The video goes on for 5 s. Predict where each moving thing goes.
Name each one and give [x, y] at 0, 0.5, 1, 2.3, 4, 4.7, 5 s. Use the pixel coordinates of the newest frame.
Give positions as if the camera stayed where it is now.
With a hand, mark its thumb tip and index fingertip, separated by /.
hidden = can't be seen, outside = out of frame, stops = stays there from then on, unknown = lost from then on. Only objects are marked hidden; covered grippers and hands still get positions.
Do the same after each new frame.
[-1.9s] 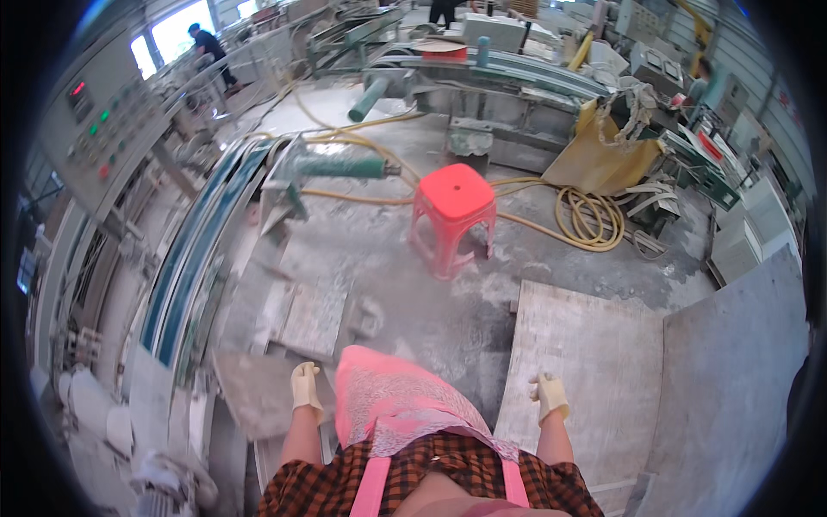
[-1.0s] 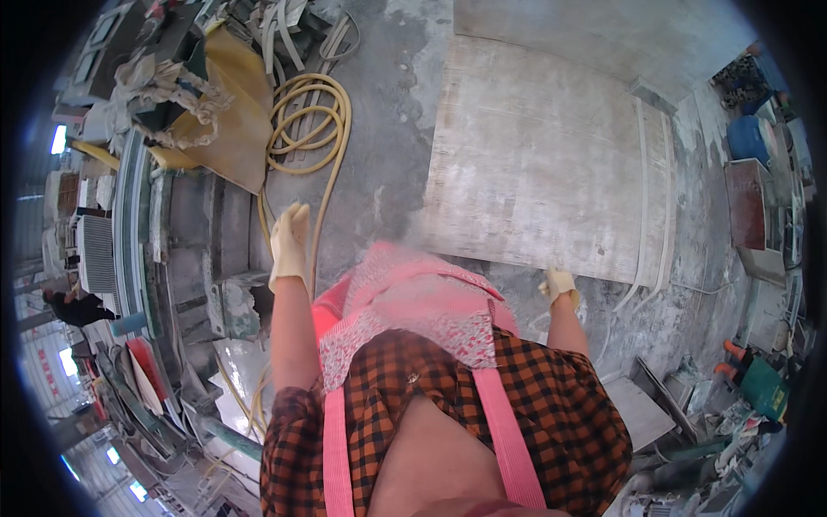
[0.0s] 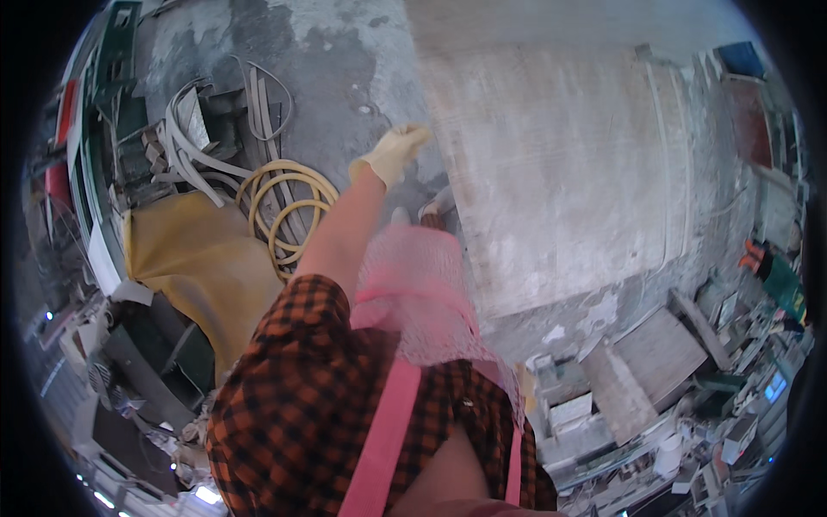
large pale plywood board: [562, 174] [533, 177] [531, 175] [533, 166] [567, 162] stops
left hand: [423, 136]/[424, 135] [429, 110]/[428, 113] [425, 105]/[423, 114] [398, 81]/[397, 95] [412, 69]/[415, 65] [382, 82]/[381, 82] [449, 98]/[443, 98]
right hand: [518, 362]/[516, 362] [483, 353]/[473, 359] [483, 251]/[470, 244] [451, 195]/[449, 216] [431, 301]/[440, 301] [495, 308]/[492, 306] [426, 346]/[426, 343]

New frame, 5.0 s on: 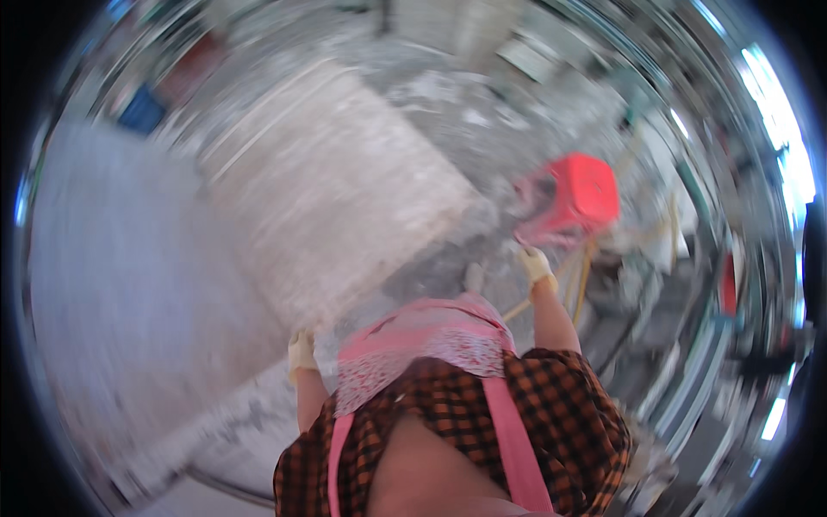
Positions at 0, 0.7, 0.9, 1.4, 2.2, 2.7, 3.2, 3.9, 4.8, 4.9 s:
left hand: [305, 328]/[310, 330] [431, 174]/[421, 176] [439, 161]/[431, 165] [457, 88]/[454, 93] [450, 143]/[449, 154] [459, 108]/[455, 116] [430, 160]/[432, 168] [401, 73]/[400, 81] [307, 19]/[306, 30] [307, 27]/[307, 38]
right hand: [519, 251]/[520, 250] [587, 250]/[581, 251] [589, 252]/[585, 257] [609, 172]/[606, 177] [569, 71]/[567, 75] [564, 72]/[562, 75] [548, 71]/[549, 76] [466, 19]/[467, 22] [411, 1]/[414, 5] outside

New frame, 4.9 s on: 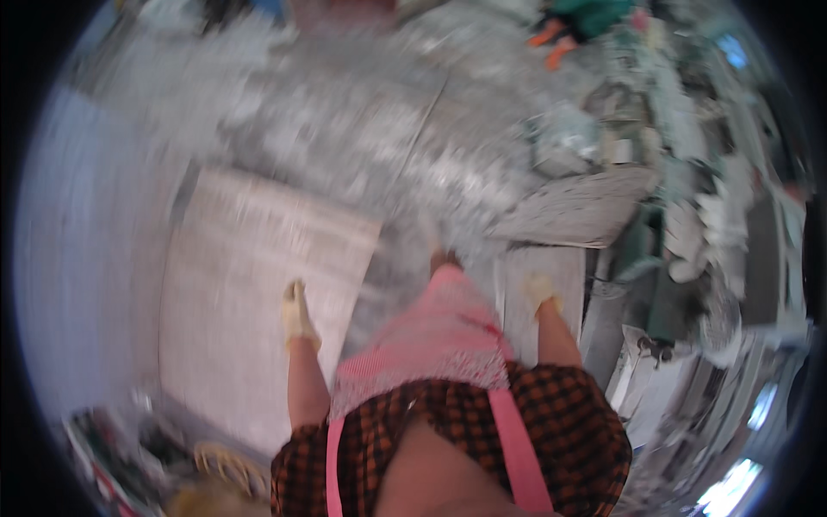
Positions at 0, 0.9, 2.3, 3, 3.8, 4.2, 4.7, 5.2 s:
long grey flexible strip: [420, 129] [422, 122] [487, 287] [528, 436] [261, 468] [207, 371] [194, 372] [212, 376]
left hand: [301, 283]/[301, 280] [366, 404]/[376, 413] [486, 302]/[483, 253] [529, 403]/[528, 390] [364, 465]/[366, 452] [229, 476]/[238, 454] [185, 410]/[187, 405] [265, 426]/[266, 420]
right hand: [523, 274]/[526, 277] [397, 171]/[402, 173] [574, 374]/[532, 358] outside unknown

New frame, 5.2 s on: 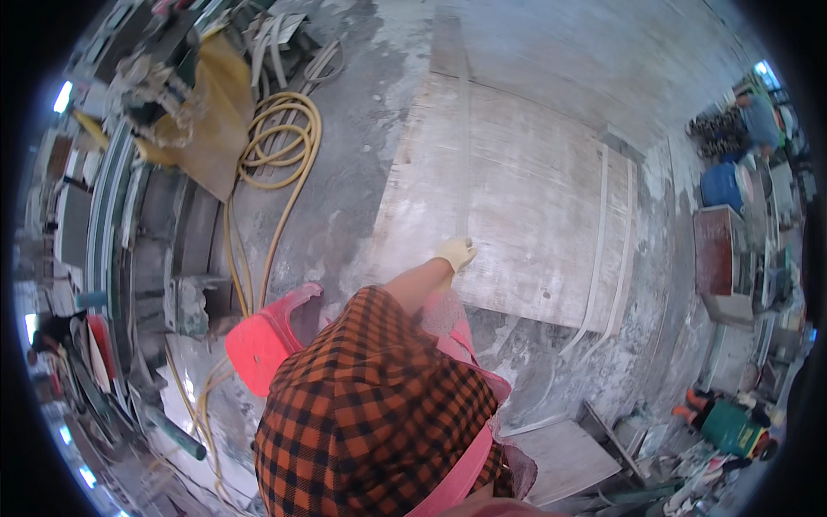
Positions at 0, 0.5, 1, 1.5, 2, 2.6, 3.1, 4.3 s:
long grey flexible strip: [464, 162] [471, 144] stops
left hand: [471, 252]/[466, 247] [376, 256]/[374, 259] [444, 248]/[437, 245] [427, 248]/[419, 247] [453, 243]/[447, 239] [431, 243]/[423, 240] [456, 240]/[449, 237] [457, 233]/[453, 232]
right hand: [517, 426]/[513, 424] [546, 405]/[544, 403] [556, 411]/[555, 408] [546, 406]/[545, 404] [543, 400]/[542, 398] [543, 395]/[541, 393] [541, 396]/[539, 394] [470, 435]/[462, 430]

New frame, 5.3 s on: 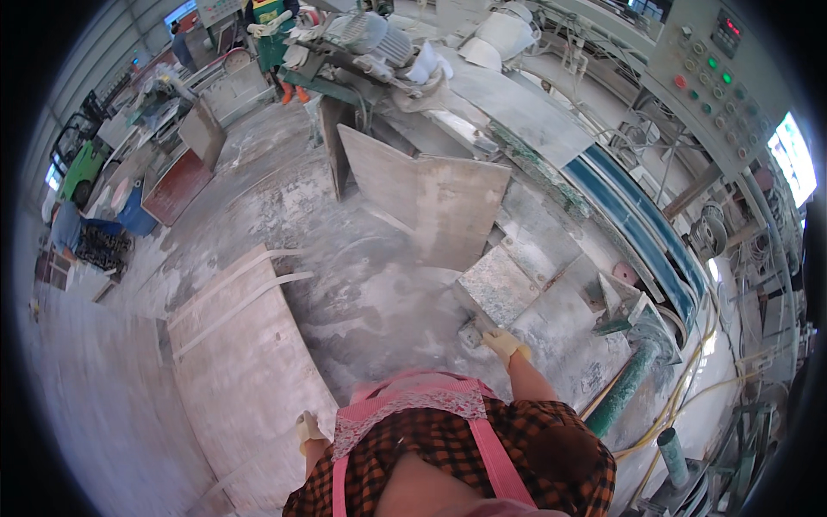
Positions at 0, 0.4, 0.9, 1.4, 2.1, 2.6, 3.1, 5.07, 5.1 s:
left hand: [307, 410]/[311, 412] [325, 364]/[328, 370] [341, 323]/[341, 326] [323, 366]/[328, 371] [321, 350]/[324, 355] stops
right hand: [483, 337]/[482, 339] [524, 360]/[522, 362] [527, 366]/[525, 370] [514, 340]/[514, 346] [513, 353]/[513, 356] [516, 363]/[517, 362] [520, 364]/[521, 365] [516, 357]/[514, 361] [516, 357]/[514, 361]

